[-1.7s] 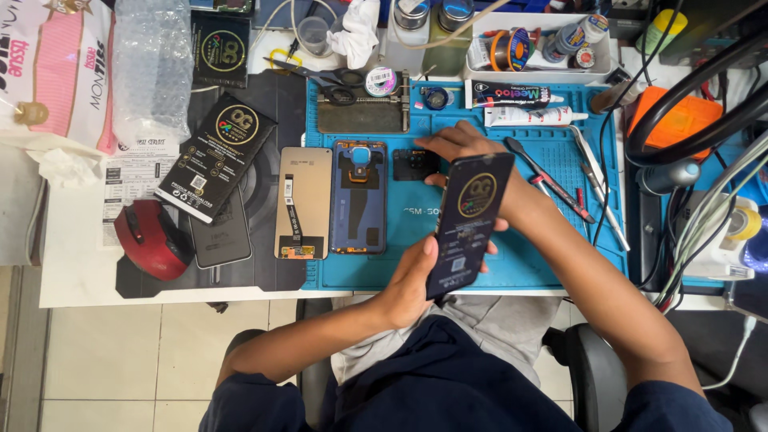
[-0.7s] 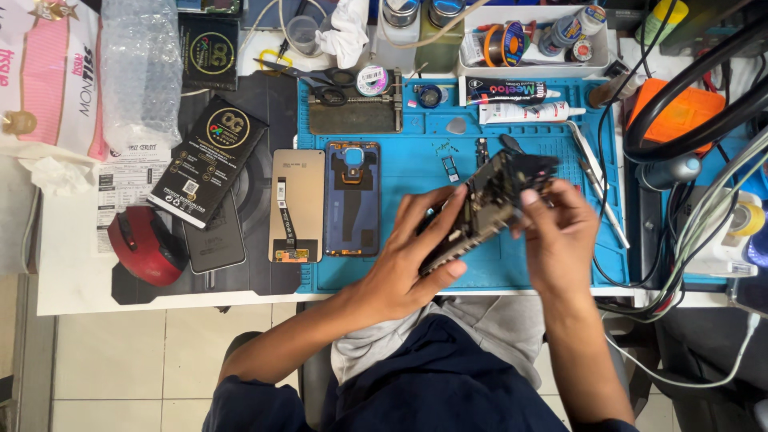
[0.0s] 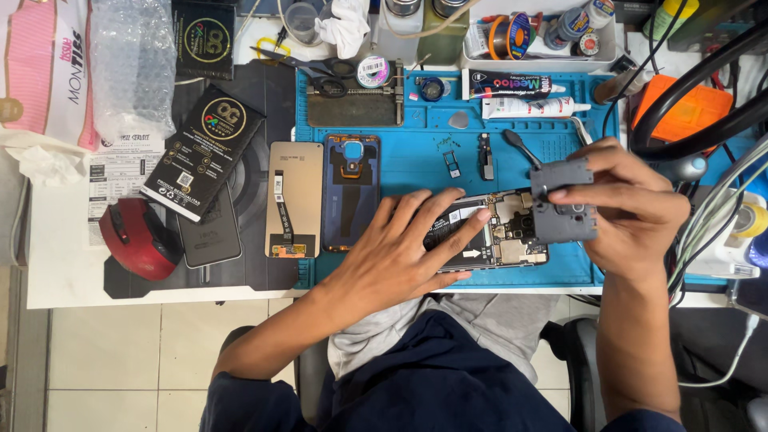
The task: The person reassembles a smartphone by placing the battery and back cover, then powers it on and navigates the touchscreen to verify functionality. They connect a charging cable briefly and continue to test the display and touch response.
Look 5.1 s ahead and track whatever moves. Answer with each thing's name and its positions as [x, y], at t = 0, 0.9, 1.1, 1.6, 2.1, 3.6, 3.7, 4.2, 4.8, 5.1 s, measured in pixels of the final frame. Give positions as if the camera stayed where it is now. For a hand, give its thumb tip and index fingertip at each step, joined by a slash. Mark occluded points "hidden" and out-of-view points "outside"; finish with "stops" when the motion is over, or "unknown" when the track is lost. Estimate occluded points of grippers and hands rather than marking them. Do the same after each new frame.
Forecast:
smartphone: [482, 232] [463, 220] [463, 218] [462, 220] [461, 218] [460, 218] [460, 218] [459, 218] [462, 219] [492, 279]
black motherboard cover plate: [564, 202] [543, 193] [538, 195] [502, 220] [498, 214] [499, 212] [498, 212] [510, 207] [588, 136] [560, 142]
left hand: [462, 278]/[486, 210] [445, 262]/[471, 200] stops
right hand: [554, 201]/[560, 185] [532, 236]/[552, 160] [527, 239]/[544, 154] [498, 264]/[502, 190] [491, 258]/[495, 181] [490, 256]/[496, 178] [490, 257]/[495, 179] [505, 250]/[513, 171] [655, 124]/[565, 139] [606, 127]/[538, 120]

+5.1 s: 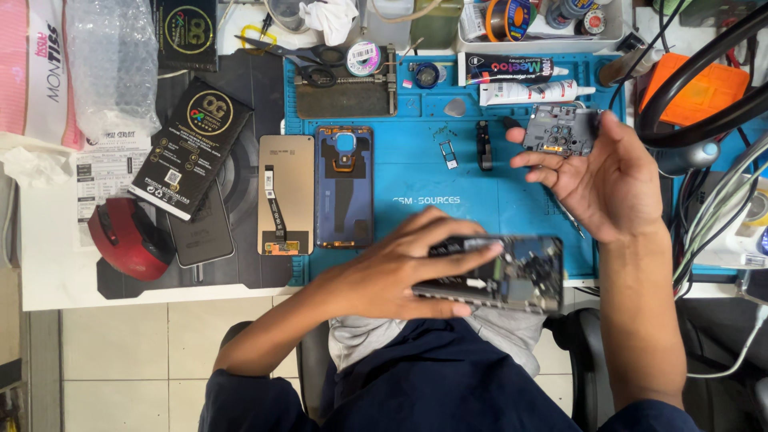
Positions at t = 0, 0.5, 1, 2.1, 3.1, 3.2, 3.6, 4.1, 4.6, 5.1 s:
smartphone: [490, 274] [511, 273] [498, 258] [324, 136] [333, 138] [332, 137] [330, 137] [316, 132] [302, 128] [301, 126]
black motherboard cover plate: [560, 130] [534, 136] [481, 127] [414, 152] [407, 156] stops
tiny black camera bracket: hidden hidden hidden hidden [560, 232] [560, 232] [561, 235] [591, 214] [431, 155] [420, 149]
left hand: [467, 319]/[501, 253] [466, 284]/[514, 290] [453, 242]/[521, 251] [271, 160]/[353, 126] [281, 157]/[358, 128] [279, 156]/[356, 127] [278, 156]/[356, 128] [261, 155]/[345, 124] [249, 154]/[331, 119] [248, 151]/[330, 116]
right hand: [611, 111]/[538, 105] [547, 148]/[523, 115] [497, 123]/[496, 110] [413, 142]/[408, 118] [576, 231]/[569, 219] [576, 234]/[570, 222] [575, 237]/[573, 225] [582, 222]/[581, 209] [445, 155]/[436, 143] [431, 144]/[417, 134]

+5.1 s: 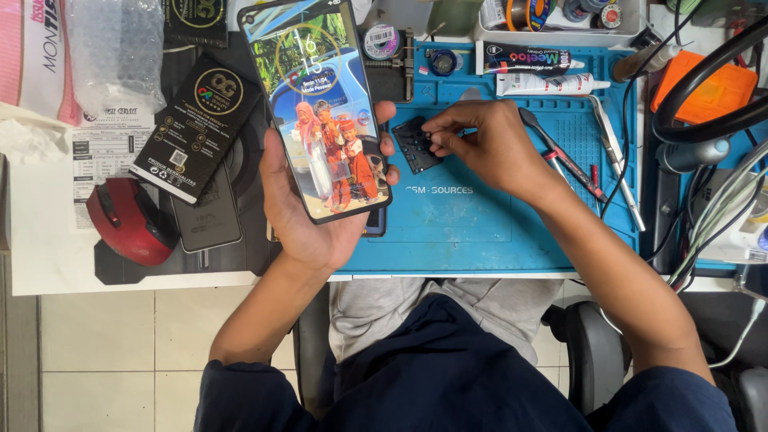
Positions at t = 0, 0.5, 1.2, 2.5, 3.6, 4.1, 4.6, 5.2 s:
smartphone: [316, 109] hidden hidden [317, 110] [320, 110] [321, 110] [323, 110] [425, 160]
right hand: [440, 134]/[426, 123] [442, 137]/[429, 122] [444, 149]/[430, 142] [417, 196]/[418, 161] [413, 190]/[423, 143] [416, 180]/[430, 140] [436, 164]/[458, 135] outside

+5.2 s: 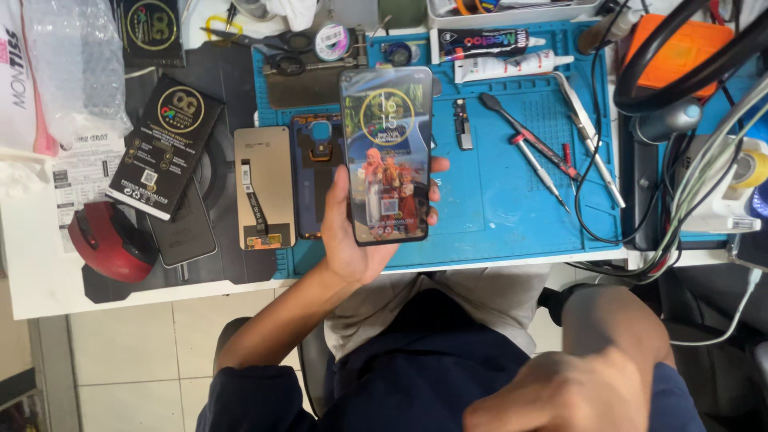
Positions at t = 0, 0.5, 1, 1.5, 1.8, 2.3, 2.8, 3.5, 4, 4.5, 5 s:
smartphone: [388, 156] [432, 154] [451, 166] [451, 173] stops
left hand: [334, 161]/[416, 144] [382, 160]/[462, 139] [401, 168]/[474, 163] [400, 176]/[467, 161] [399, 180]/[467, 168] [403, 181]/[468, 177] [402, 179]/[467, 163] stops
right hand: [476, 428]/[494, 431] [602, 358]/outside [487, 172]/[576, 83] [478, 196]/[527, 108] [466, 206]/[518, 117] [486, 187]/[528, 117] [476, 193]/[524, 120] [471, 193]/[518, 122] [467, 195]/[514, 121] [463, 209]/[508, 127] [459, 219]/[498, 163]

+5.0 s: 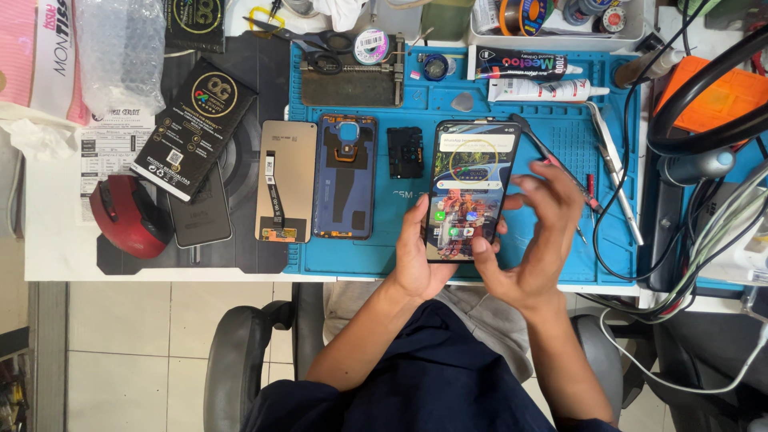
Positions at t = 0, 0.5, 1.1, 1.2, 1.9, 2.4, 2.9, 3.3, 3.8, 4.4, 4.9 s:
smartphone: [469, 192] [470, 190] [474, 191] [474, 191] [482, 197] [483, 200] [476, 196] [467, 193] [452, 189] [436, 185] [429, 183]
left hand: [420, 190]/[487, 184] [420, 190]/[492, 195] [426, 192]/[486, 192] [427, 192]/[486, 192] [432, 199]/[486, 203] [435, 208]/[485, 204] [428, 210]/[483, 198] [421, 209]/[474, 201] [408, 206]/[473, 187] [398, 202]/[463, 176] [391, 202]/[451, 168]
right hand: [476, 237]/[523, 186] [440, 272]/[451, 224] [449, 265]/[451, 226] [449, 265]/[452, 226] [469, 222]/[479, 144] [486, 231]/[506, 154] [468, 235]/[490, 164] [452, 240]/[471, 176] [447, 251]/[463, 190] [438, 261]/[455, 214] [434, 284]/[448, 237]

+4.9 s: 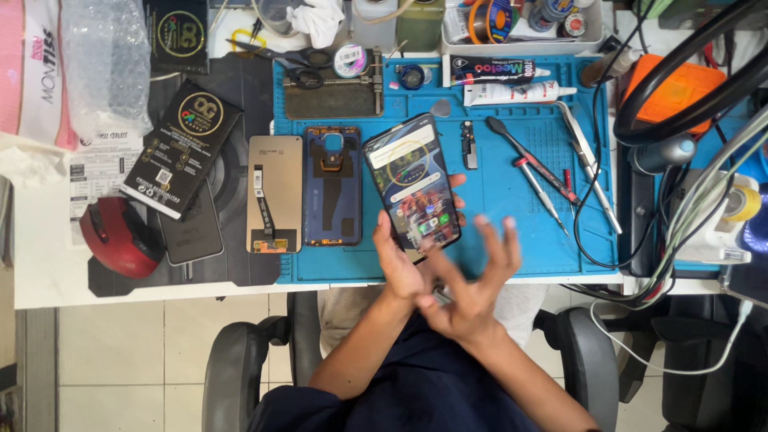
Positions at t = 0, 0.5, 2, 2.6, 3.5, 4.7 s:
smartphone: [413, 188] [405, 187] [455, 197] stops
left hand: [377, 209]/[434, 173] [370, 208]/[424, 170] [409, 204]/[474, 196] [405, 203]/[473, 195] [408, 205]/[472, 199] [408, 202]/[467, 198]
right hand: [424, 286]/[435, 239] [431, 285]/[442, 243] [432, 284]/[441, 216] [429, 301]/[443, 242] [459, 252]/[481, 186] [423, 272]/[434, 204]

